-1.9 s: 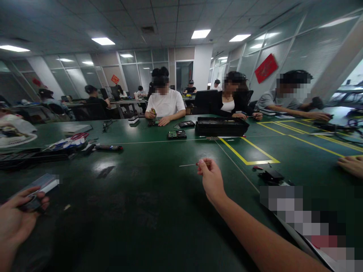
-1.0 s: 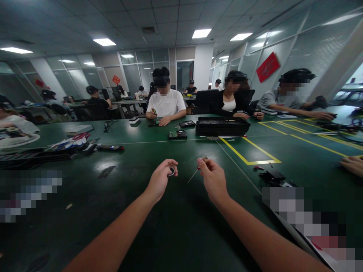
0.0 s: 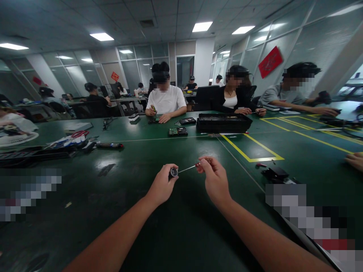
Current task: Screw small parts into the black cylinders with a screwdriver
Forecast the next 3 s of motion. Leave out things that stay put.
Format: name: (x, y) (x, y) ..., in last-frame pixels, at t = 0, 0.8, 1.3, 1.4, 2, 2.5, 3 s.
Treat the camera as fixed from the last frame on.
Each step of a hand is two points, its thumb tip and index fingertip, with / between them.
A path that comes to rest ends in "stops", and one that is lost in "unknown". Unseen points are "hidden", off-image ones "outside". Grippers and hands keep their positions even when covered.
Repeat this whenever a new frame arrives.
small red-handled screwdriver: (195, 166) (190, 167) (191, 170) (190, 170) (191, 170) (198, 168) (200, 156)
small round metal insert: hidden hidden hidden hidden hidden (181, 175) (197, 183)
right hand: (202, 159)/(198, 160) (194, 164)/(193, 164) (195, 165)/(189, 163) (195, 166)/(188, 164) (195, 164)/(191, 163) (209, 155)/(205, 162) (206, 156)/(205, 153)

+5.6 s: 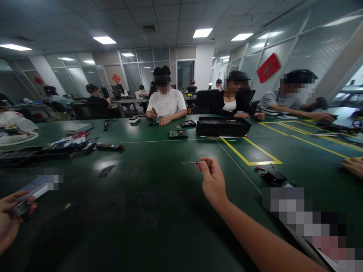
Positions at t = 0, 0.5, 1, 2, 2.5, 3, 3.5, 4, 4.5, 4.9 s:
small red-handled screwdriver: (196, 162) (197, 163) (197, 163) (198, 171) (195, 169) (193, 171) (193, 174) (193, 173) (192, 171) (199, 169)
black cylinder with silver rim: hidden hidden (35, 203) (176, 172) (178, 177) (177, 179) (177, 182) (177, 181) stops
right hand: (202, 162)/(199, 160) (201, 162)/(199, 160) (201, 162)/(199, 160) (202, 162)/(199, 166) (200, 164)/(198, 165) (196, 168)/(194, 168) (196, 165)/(193, 171) (197, 166)/(193, 162) (196, 166)/(195, 164) (209, 158)/(204, 162)

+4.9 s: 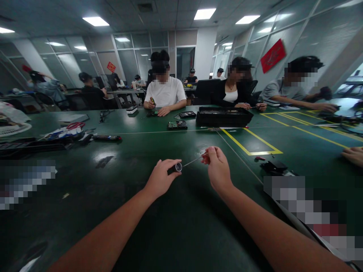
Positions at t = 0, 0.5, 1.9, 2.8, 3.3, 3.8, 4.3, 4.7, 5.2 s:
small red-handled screwdriver: (199, 158) (194, 159) (193, 161) (195, 158) (195, 158) (194, 159) (191, 160) (192, 160) (197, 158)
right hand: (209, 146)/(204, 151) (199, 151)/(196, 154) (198, 153)/(195, 150) (201, 150)/(198, 154) (198, 149)/(197, 153) (199, 152)/(197, 155) (195, 154)/(190, 152) (197, 155)/(195, 151) (205, 148)/(202, 152)

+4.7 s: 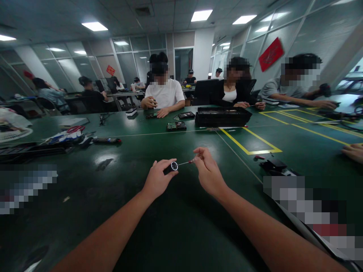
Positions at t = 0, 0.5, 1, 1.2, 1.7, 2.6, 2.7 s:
small red-handled screwdriver: (191, 161) (195, 159) (192, 160) (194, 159) stops
black cylinder with silver rim: (171, 168) (173, 169) (174, 170) (175, 170) (165, 160) (174, 169) (167, 164)
small round metal insert: hidden hidden hidden (182, 171) (184, 179) hidden hidden
right hand: (196, 156)/(193, 152) (203, 148)/(200, 153) (197, 153)/(194, 156) (199, 152)/(196, 156) (204, 151)/(200, 152) (202, 152)/(197, 153) (201, 152)/(197, 153)

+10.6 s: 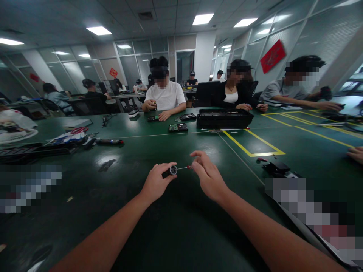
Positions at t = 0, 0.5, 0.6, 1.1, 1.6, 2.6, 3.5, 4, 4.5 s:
small red-handled screwdriver: (189, 168) (189, 165) (190, 165) (195, 162) (195, 162) (188, 166) (192, 165) (198, 162) (194, 162)
right hand: (194, 161)/(190, 157) (192, 160)/(191, 162) (193, 158)/(190, 164) (203, 152)/(198, 158) (201, 153)/(197, 156) (190, 161)/(195, 167) (197, 157)/(192, 155) (206, 152)/(202, 157) (199, 153)/(196, 158)

